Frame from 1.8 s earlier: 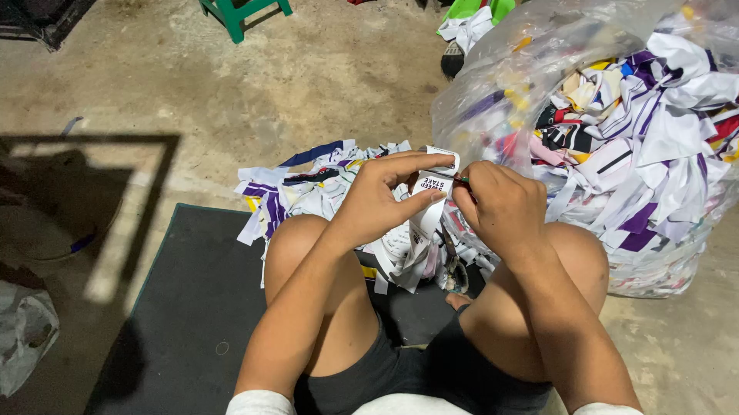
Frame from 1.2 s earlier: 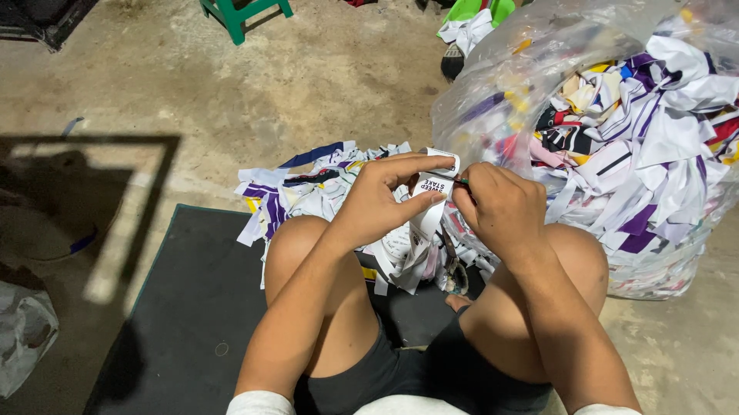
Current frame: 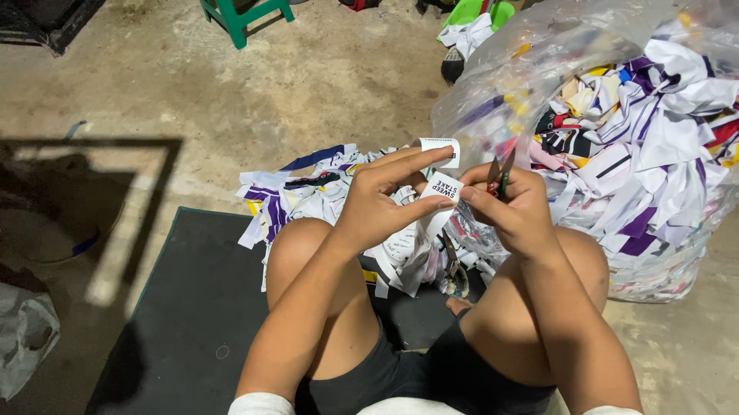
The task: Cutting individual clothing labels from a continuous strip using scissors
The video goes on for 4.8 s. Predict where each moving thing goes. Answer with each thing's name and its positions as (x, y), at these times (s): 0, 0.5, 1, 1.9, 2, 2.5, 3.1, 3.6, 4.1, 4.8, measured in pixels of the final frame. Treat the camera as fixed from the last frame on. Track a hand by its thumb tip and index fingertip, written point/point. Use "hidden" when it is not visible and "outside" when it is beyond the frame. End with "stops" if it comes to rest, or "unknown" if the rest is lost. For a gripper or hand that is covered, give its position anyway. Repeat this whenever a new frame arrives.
red and green thread snips: (499, 179) (501, 187) (501, 191) (510, 189) (508, 191) (497, 194) (530, 155) (535, 141) (519, 180) (471, 218)
long white printed label strip: (434, 207) (435, 211) (440, 218) (436, 206) (439, 206) (442, 215) (437, 206) (440, 206) (371, 210) (273, 219)
white cut clothing label: (440, 151) (446, 167) (448, 174) (440, 161) (443, 163) (453, 179) (446, 167) (473, 153) (486, 183) (448, 230)
left hand: (449, 203)/(448, 150) (453, 200)/(456, 171) (451, 200)/(455, 188) (442, 177)/(448, 171) (445, 178)/(451, 172) (457, 188)/(460, 185) (450, 180)/(453, 174) (456, 181)/(460, 179) (372, 171)/(378, 170) (244, 176)/(246, 174)
right hand: (464, 190)/(461, 180) (462, 195)/(463, 189) (462, 196)/(465, 188) (480, 194)/(480, 165) (464, 190)/(473, 173) (459, 189)/(465, 184) (497, 150)/(496, 160) (482, 154)/(491, 130) (502, 180)/(507, 172) (460, 231)/(464, 233)

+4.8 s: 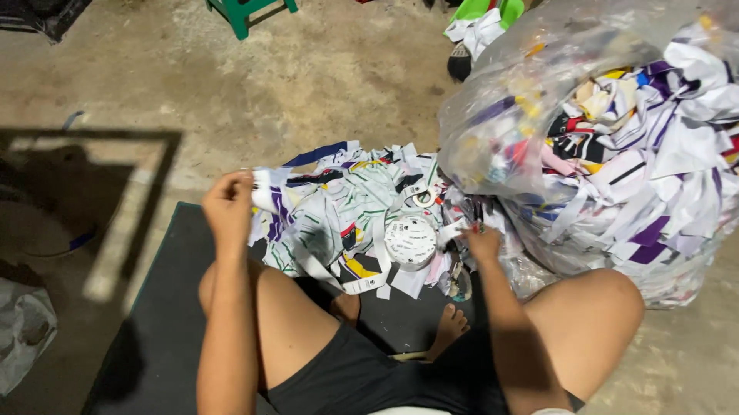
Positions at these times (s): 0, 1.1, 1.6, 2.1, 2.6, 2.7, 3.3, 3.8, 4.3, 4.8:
red and green thread snips: (477, 219) (470, 161) (530, 146) (543, 173) (527, 187) (534, 182) (524, 193) (569, 159) (502, 189) (502, 198)
long white printed label strip: (277, 219) (415, 181) (447, 176) (453, 206) (454, 225) (455, 227) (452, 233) (450, 246) (446, 242) (434, 246)
left hand: (248, 175)/(250, 173) (416, 158)/(415, 148) (462, 186)/(448, 146) (466, 201)/(462, 190) (465, 208)/(467, 205) (467, 209)/(470, 207) (463, 214)/(466, 211) (459, 238)/(464, 232) (458, 217)/(469, 211) (449, 225)/(461, 218)
right hand: (465, 233)/(469, 234) (441, 165)/(431, 165) (464, 172)/(470, 152) (468, 190)/(472, 177) (462, 193)/(464, 189) (466, 193)/(470, 190) (464, 200)/(466, 196) (503, 174)/(501, 178) (509, 193)/(471, 175) (509, 207)/(490, 184)

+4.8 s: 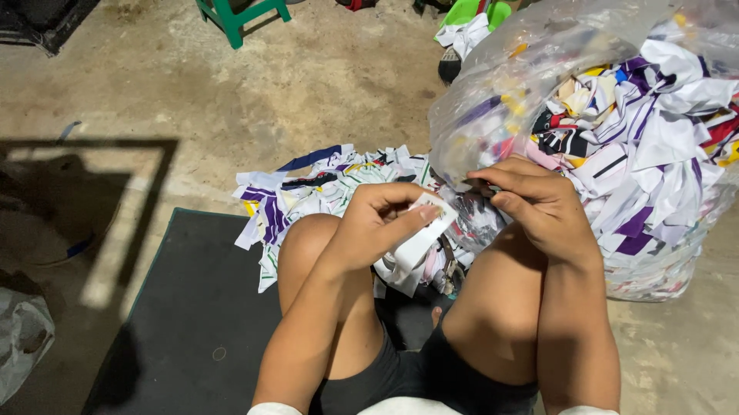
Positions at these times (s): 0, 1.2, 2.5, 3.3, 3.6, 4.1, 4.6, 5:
red and green thread snips: (485, 188) (463, 211) (468, 208) (491, 195) (505, 199) (530, 159) (526, 148) (474, 177)
long white printed label strip: (420, 235) (423, 249) (429, 248) (433, 245) (438, 232) (457, 187) (468, 165) (436, 194)
left hand: (433, 214)/(445, 207) (437, 222)/(450, 215) (447, 221)/(458, 213) (450, 216)/(461, 212) (454, 204)/(463, 196) (451, 197)/(452, 201) (399, 201)/(398, 192) (433, 207)/(436, 194)
right hand: (491, 195)/(473, 175) (473, 217)/(452, 200) (479, 215)/(457, 199) (491, 196)/(467, 179) (478, 215)/(466, 187) (494, 160)/(494, 164) (497, 150)/(500, 153) (447, 184)/(448, 176)

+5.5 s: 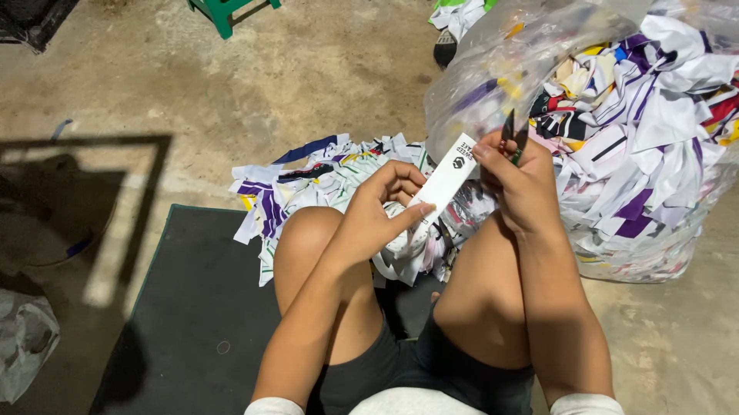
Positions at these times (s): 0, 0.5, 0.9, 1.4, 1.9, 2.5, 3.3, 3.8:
red and green thread snips: (513, 141) (571, 157) (558, 140) (554, 141) (551, 124) (472, 176) (454, 188) (444, 194)
long white printed label strip: (445, 182) (469, 191) (472, 169) (471, 204) (467, 200) (395, 182) (407, 199) (414, 202)
left hand: (429, 210)/(424, 179) (434, 198)/(445, 193) (448, 208)/(428, 147) (454, 235)/(462, 192) (446, 250)/(461, 188) (396, 181)/(385, 148) (420, 202)/(417, 170) (427, 208)/(426, 175)
right hand: (474, 148)/(481, 150) (521, 142)/(521, 147) (507, 142)/(507, 144) (506, 160)/(498, 165) (501, 135)/(496, 137) (453, 180)/(444, 165) (456, 185)/(466, 188) (441, 184)/(459, 195)

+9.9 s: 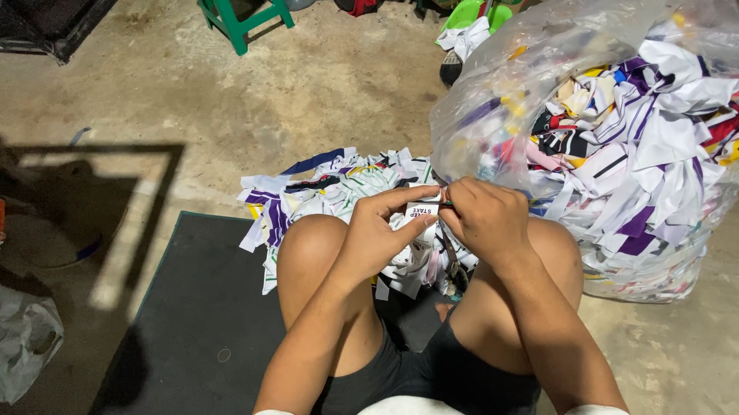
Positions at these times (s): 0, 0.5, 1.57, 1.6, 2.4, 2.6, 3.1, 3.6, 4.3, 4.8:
red and green thread snips: (440, 204) (442, 204) (495, 178) (491, 178) (482, 167) (478, 168) (434, 240) (425, 245) (405, 190) (394, 182)
long white printed label strip: (420, 213) (422, 213) (427, 219) (427, 219) (420, 208) (404, 203) (357, 199) (337, 198) (376, 205) (359, 208)
white cut clothing label: hidden hidden (431, 182) (432, 182) (441, 143) (438, 159) hidden hidden hidden hidden
left hand: (432, 217)/(437, 187) (434, 217)/(440, 188) (444, 221)/(445, 175) (446, 221)/(446, 174) (435, 207)/(432, 173) (416, 201)/(406, 166) (362, 186)/(350, 169) (342, 191)/(336, 178) (381, 192)/(373, 168) (375, 177)/(372, 156)
right hand: (436, 202)/(457, 204) (438, 202)/(459, 204) (465, 179)/(466, 185) (463, 180)/(462, 185) (458, 178)/(462, 181) (462, 180)/(466, 183) (423, 233)/(426, 236) (416, 238)/(415, 246) (388, 206)/(375, 197) (375, 213)/(377, 217)

